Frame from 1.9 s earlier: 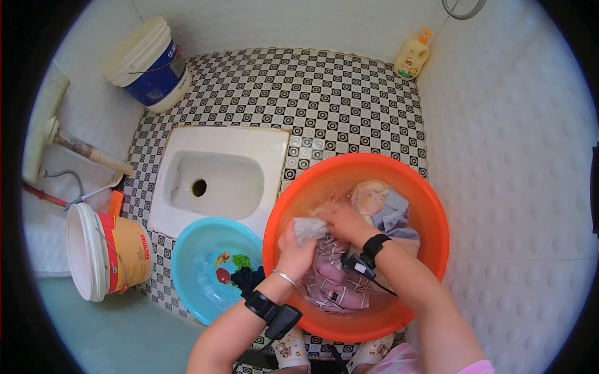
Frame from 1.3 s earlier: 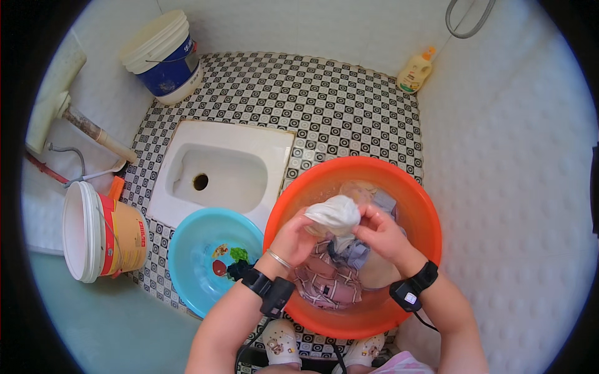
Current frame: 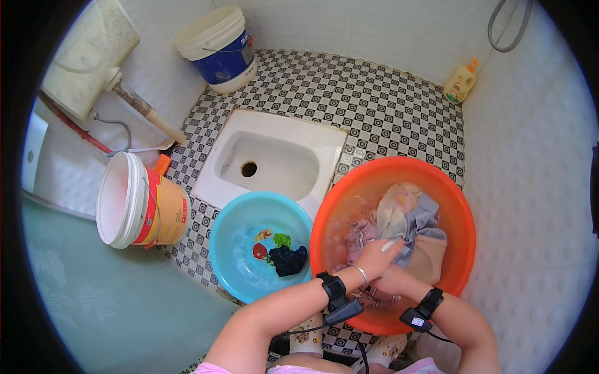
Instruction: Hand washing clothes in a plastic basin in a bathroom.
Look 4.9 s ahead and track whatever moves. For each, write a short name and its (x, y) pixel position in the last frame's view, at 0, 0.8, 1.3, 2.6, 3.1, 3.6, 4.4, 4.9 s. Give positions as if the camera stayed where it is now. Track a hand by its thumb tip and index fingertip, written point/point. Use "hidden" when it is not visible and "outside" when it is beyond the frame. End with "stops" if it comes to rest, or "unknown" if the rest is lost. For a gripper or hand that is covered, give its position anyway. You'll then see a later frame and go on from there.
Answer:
small white sock: (387, 247) (305, 232) (274, 279) stops
cream floral garment with teal trim: (396, 208) (396, 208) (396, 208) (426, 238) (377, 275) (370, 288) (376, 264) (378, 271)
blue and beige bra: (424, 238) (424, 238) (424, 238) (476, 199) (437, 194) (438, 240) stops
pink plaid garment: (363, 245) (363, 245) (363, 245) (370, 247) (387, 221) stops
left hand: (400, 242)/(394, 250) (323, 227)/(309, 226) (344, 251)/(336, 227) (393, 262)/(390, 255) (352, 312)/(345, 299) (368, 273)/(360, 234) (332, 245)/(341, 246) (364, 266)/(368, 258)
right hand: (364, 278)/(361, 268) (344, 277)/(345, 249) (383, 282)/(379, 262) (464, 221)/(468, 216) (424, 204)/(430, 194) (392, 267)/(399, 256) (419, 289)/(425, 290) (399, 290)/(398, 282)

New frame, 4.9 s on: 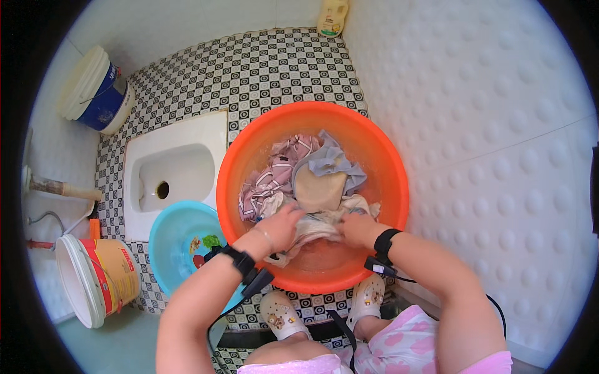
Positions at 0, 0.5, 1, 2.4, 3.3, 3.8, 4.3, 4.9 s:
cream floral garment with teal trim: (316, 227) (314, 216) (311, 230) (334, 130) (294, 143) (301, 171) (295, 143) (287, 172)
pink plaid garment: (274, 174) (274, 174) (274, 174) (274, 174) (274, 174) (296, 218) (293, 222) (313, 241)
left hand: (294, 230)/(295, 220) (310, 205)/(306, 198) (290, 241)/(295, 228) (313, 192)/(302, 155) (295, 191)/(290, 162) (284, 238)/(289, 226) (289, 265)/(289, 256) (279, 212)/(275, 198)
right hand: (346, 237)/(343, 230) (315, 212)/(313, 193) (345, 225)/(347, 219) (396, 22)/(379, 24) (316, 160)/(322, 134) (331, 204)/(331, 179) (323, 139)/(317, 124) (316, 181)/(307, 168)

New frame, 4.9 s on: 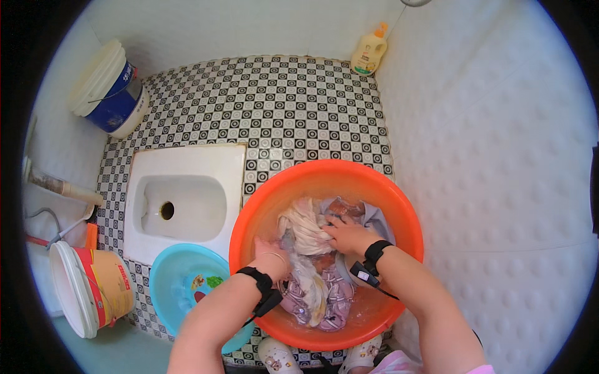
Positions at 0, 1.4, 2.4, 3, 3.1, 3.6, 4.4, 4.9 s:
cream floral garment with teal trim: (307, 234) (310, 220) (323, 248) (320, 250) (317, 253) (319, 252) (317, 250) (315, 271)
left hand: (290, 264)/(287, 247) (312, 241)/(310, 218) (290, 226)/(317, 223) (304, 228)/(320, 227) (309, 231)/(323, 232) (315, 241)/(322, 240) (306, 244)/(305, 243) (314, 252)/(335, 253)
right hand: (332, 236)/(324, 220) (330, 217)/(330, 213) (346, 232)/(324, 223) (334, 254)/(328, 241) (330, 265)/(322, 256) (328, 267)/(326, 254) (326, 246)/(328, 237) (320, 284)/(321, 274)

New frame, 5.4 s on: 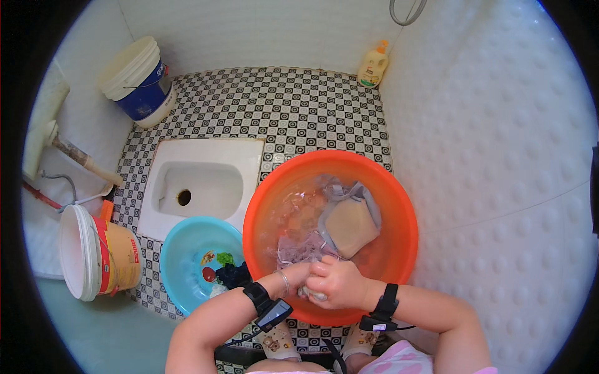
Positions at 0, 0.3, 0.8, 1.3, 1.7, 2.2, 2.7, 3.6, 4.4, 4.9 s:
cream floral garment with teal trim: (314, 285) (304, 262) (216, 280) (209, 266) stops
blue and beige bra: (349, 220) (349, 220) (349, 220) (351, 217) (344, 225) (347, 211) (337, 207) (325, 217) (330, 208) (328, 225)
pink plaid garment: (301, 252) (301, 252) (301, 252) (308, 250) (309, 258) (311, 248) (328, 258) stops
left hand: (327, 263)/(329, 274) (294, 249)/(296, 255) (213, 261)/(197, 249) (297, 257)/(296, 234) (302, 280)/(307, 267) (325, 246)/(320, 225) (320, 202)/(324, 199) (318, 233)/(308, 213) (308, 208)/(304, 199) (315, 234)/(314, 214)
right hand: (312, 289)/(317, 284) (306, 256)/(307, 243) (308, 264)/(300, 251) (336, 220)/(339, 202) (354, 237)/(356, 221) (344, 236)/(340, 226) (320, 210)/(322, 206) (340, 210)/(339, 204) (343, 212)/(339, 201) (343, 230)/(350, 216)

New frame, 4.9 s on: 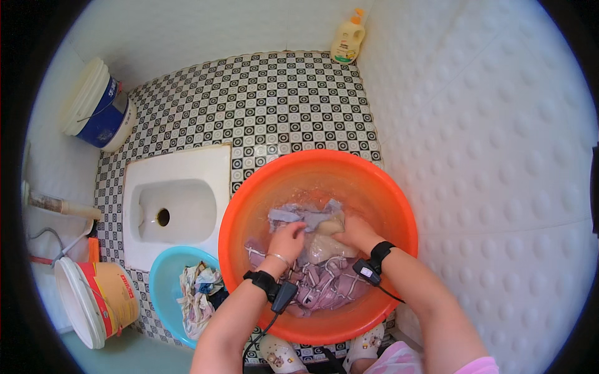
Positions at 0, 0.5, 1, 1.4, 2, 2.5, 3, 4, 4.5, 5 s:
blue and beige bra: (318, 232) (300, 214) (314, 224) (314, 226) (325, 209) (318, 214) (326, 217) (293, 228) (317, 245) (305, 246)
left hand: (305, 242)/(302, 219) (288, 204)/(308, 203) (302, 229)/(288, 212) (311, 264)/(313, 235) (307, 227)/(298, 216) (298, 243)/(291, 235) (301, 242)/(284, 210) (297, 215)/(295, 191) (328, 254)/(330, 247) (276, 224)/(290, 220)
right hand: (336, 233)/(342, 215) (306, 222)/(305, 207) (329, 205)/(336, 196) (337, 241)/(336, 215) (359, 199)/(353, 187) (334, 239)/(320, 218) (357, 219)/(337, 208) (330, 253)/(306, 232) (345, 214)/(322, 223) (318, 227)/(308, 221)

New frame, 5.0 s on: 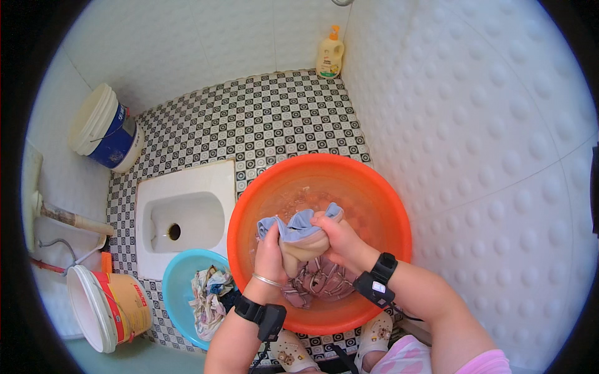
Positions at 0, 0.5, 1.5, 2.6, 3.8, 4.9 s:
blue and beige bra: (301, 237) (299, 235) (299, 259) (214, 282) (208, 295) (208, 295)
pink plaid garment: (320, 280) (320, 280) (320, 280) (320, 280) (308, 250) (300, 246)
left hand: (274, 219)/(287, 216) (282, 223)/(281, 219) (294, 242)/(307, 244) (191, 278)/(204, 277) (309, 232)/(318, 240) (312, 272)/(302, 242)
right hand: (310, 217)/(302, 214) (323, 208)/(304, 213) (295, 259)/(294, 253) (228, 278)/(233, 252) (315, 257)/(310, 245) (341, 235)/(340, 223)

